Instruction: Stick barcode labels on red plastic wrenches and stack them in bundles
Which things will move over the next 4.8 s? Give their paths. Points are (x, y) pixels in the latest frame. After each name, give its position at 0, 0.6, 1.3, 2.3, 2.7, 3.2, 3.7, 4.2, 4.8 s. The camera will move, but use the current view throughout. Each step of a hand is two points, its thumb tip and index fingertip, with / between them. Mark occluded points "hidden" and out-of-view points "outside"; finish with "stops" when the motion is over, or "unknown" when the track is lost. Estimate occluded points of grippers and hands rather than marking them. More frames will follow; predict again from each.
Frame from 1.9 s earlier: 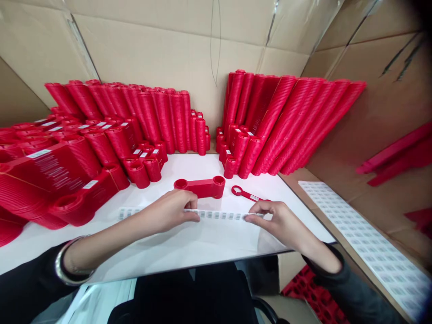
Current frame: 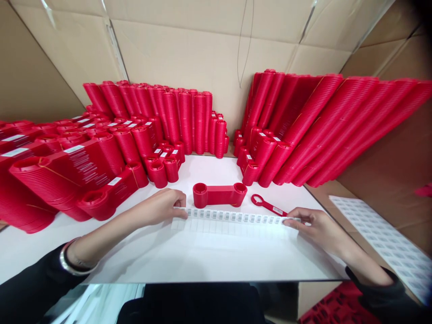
white barcode label sheet: (226, 221) (225, 219) (244, 214) stops
stack of red wrenches: (220, 195) (220, 195) (224, 195) (226, 182) stops
bunch of red wrenches: hidden hidden hidden (232, 189) (220, 189) (214, 195) (217, 191) (204, 193) (203, 192)
left hand: (192, 217)/(181, 214) (186, 219)/(187, 207) (220, 195)/(221, 183) (222, 180)/(226, 183) (214, 216)/(218, 217) (207, 214)/(212, 209) (186, 209)/(188, 203) (190, 208)/(185, 204) (198, 192)/(192, 197)
right hand: (283, 220)/(287, 228) (276, 220)/(274, 213) (236, 193)/(232, 181) (244, 201)/(235, 197) (232, 207)/(227, 212) (225, 210)/(221, 215) (229, 205)/(216, 192) (215, 207)/(205, 203) (213, 207)/(203, 203)

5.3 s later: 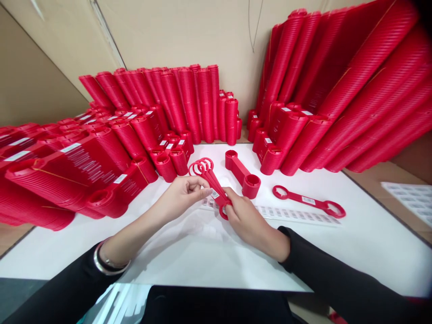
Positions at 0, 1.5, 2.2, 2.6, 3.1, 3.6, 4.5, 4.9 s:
left hand: (215, 189)/(209, 196) (195, 183)/(194, 194) (207, 199)/(203, 204) (214, 189)/(209, 195) (216, 189)/(211, 194) (205, 175)/(203, 168) (209, 201)/(214, 199) (214, 199)/(209, 204)
right hand: (226, 205)/(214, 196) (232, 202)/(224, 201) (230, 204)/(222, 203) (228, 206)/(218, 203) (228, 207)/(219, 205) (229, 206)/(218, 204) (232, 207)/(221, 204) (231, 206)/(222, 205)

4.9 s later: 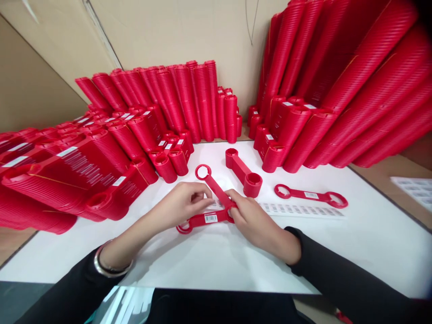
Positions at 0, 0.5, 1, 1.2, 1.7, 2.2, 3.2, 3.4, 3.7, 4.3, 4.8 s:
left hand: (214, 199)/(210, 205) (218, 190)/(212, 196) (219, 190)/(214, 196) (219, 192)/(213, 197) (201, 173)/(203, 168) (205, 189)/(211, 190) (216, 203)/(213, 207) (217, 199)/(214, 204) (220, 192)/(215, 197) (220, 192)/(216, 199) (224, 198)/(212, 188)
right hand: (232, 207)/(222, 206) (231, 209)/(223, 208) (230, 209)/(225, 209) (230, 210)/(225, 210) (231, 211)/(225, 211) (240, 203)/(232, 203) (237, 207)/(226, 205) (237, 207)/(229, 207) (235, 209)/(231, 209) stops

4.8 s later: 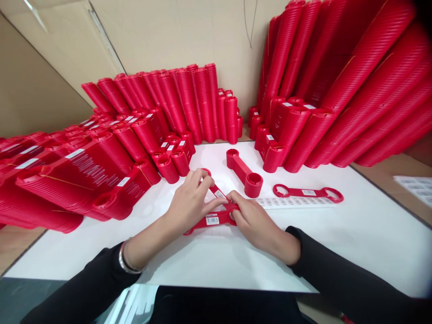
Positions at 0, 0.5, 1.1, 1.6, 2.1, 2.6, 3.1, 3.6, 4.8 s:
bunch of red wrenches: (219, 196) (221, 196) (225, 193) (223, 194) (223, 194) (224, 195) (224, 198) (223, 211) (328, 206)
left hand: (225, 198)/(213, 188) (198, 174)/(203, 169) (215, 200)/(226, 199) (216, 200)/(212, 204) (224, 189)/(219, 194) (225, 189)/(219, 195) (226, 194)/(217, 184) (215, 190)/(211, 192) (298, 206)/(282, 203)
right hand: (234, 210)/(231, 210) (236, 208)/(233, 209) (240, 206)/(235, 205) (239, 208)/(234, 207) (236, 209)/(236, 209) (236, 209)/(236, 209) (236, 209)/(235, 209) (249, 211)/(240, 209) (337, 226)/(311, 192)

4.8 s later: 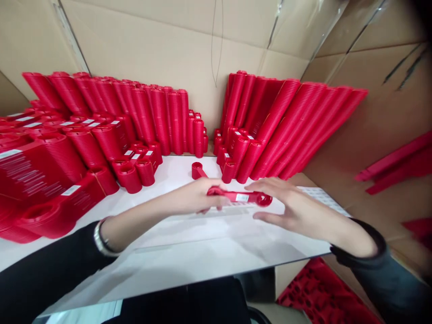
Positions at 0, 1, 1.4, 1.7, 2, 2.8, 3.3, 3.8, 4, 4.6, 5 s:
stack of red wrenches: (200, 174) (200, 174) (200, 174) (198, 181) (197, 181) (200, 183) stops
bunch of red wrenches: (239, 197) (243, 195) (242, 190) (245, 190) stops
bunch of red wrenches: hidden hidden hidden hidden hidden (176, 187) (178, 186) (182, 190) (184, 191) (182, 194) (179, 198)
single red wrench: hidden hidden hidden hidden hidden (197, 176) (206, 176) (207, 176) (205, 167) (183, 192) hidden
left hand: (233, 203)/(226, 203) (185, 190)/(187, 189) (179, 206)/(183, 200) (178, 210)/(185, 203) (177, 209)/(183, 203) (167, 170)/(164, 165) (167, 172)/(164, 177) (177, 181)/(169, 181) (179, 182)/(171, 180) (174, 177)/(170, 177) (172, 177)/(167, 180)
right hand: (254, 215)/(243, 194) (249, 198)/(246, 200) (242, 189)/(238, 187) (201, 184)/(208, 184) (205, 182)/(211, 183) (183, 195)/(192, 199) (205, 180)/(207, 176) (203, 177)/(206, 173) (200, 167)/(203, 170) (181, 192)/(180, 192) (187, 215)/(191, 215)

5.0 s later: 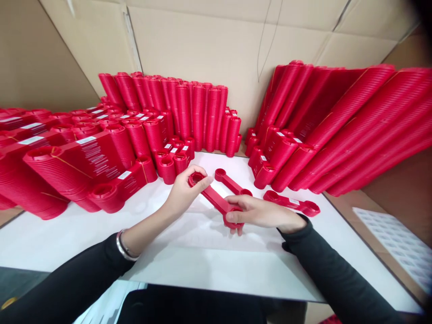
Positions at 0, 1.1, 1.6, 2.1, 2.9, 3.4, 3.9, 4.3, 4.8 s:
left hand: (211, 176)/(204, 179) (206, 213)/(206, 211) (209, 207)/(203, 212) (220, 196)/(213, 201) (211, 180)/(210, 177) (209, 195)/(209, 198) (209, 211)/(204, 217) (221, 196)/(213, 201) (222, 198)/(215, 203)
right hand: (225, 220)/(226, 220) (232, 215)/(229, 214) stops

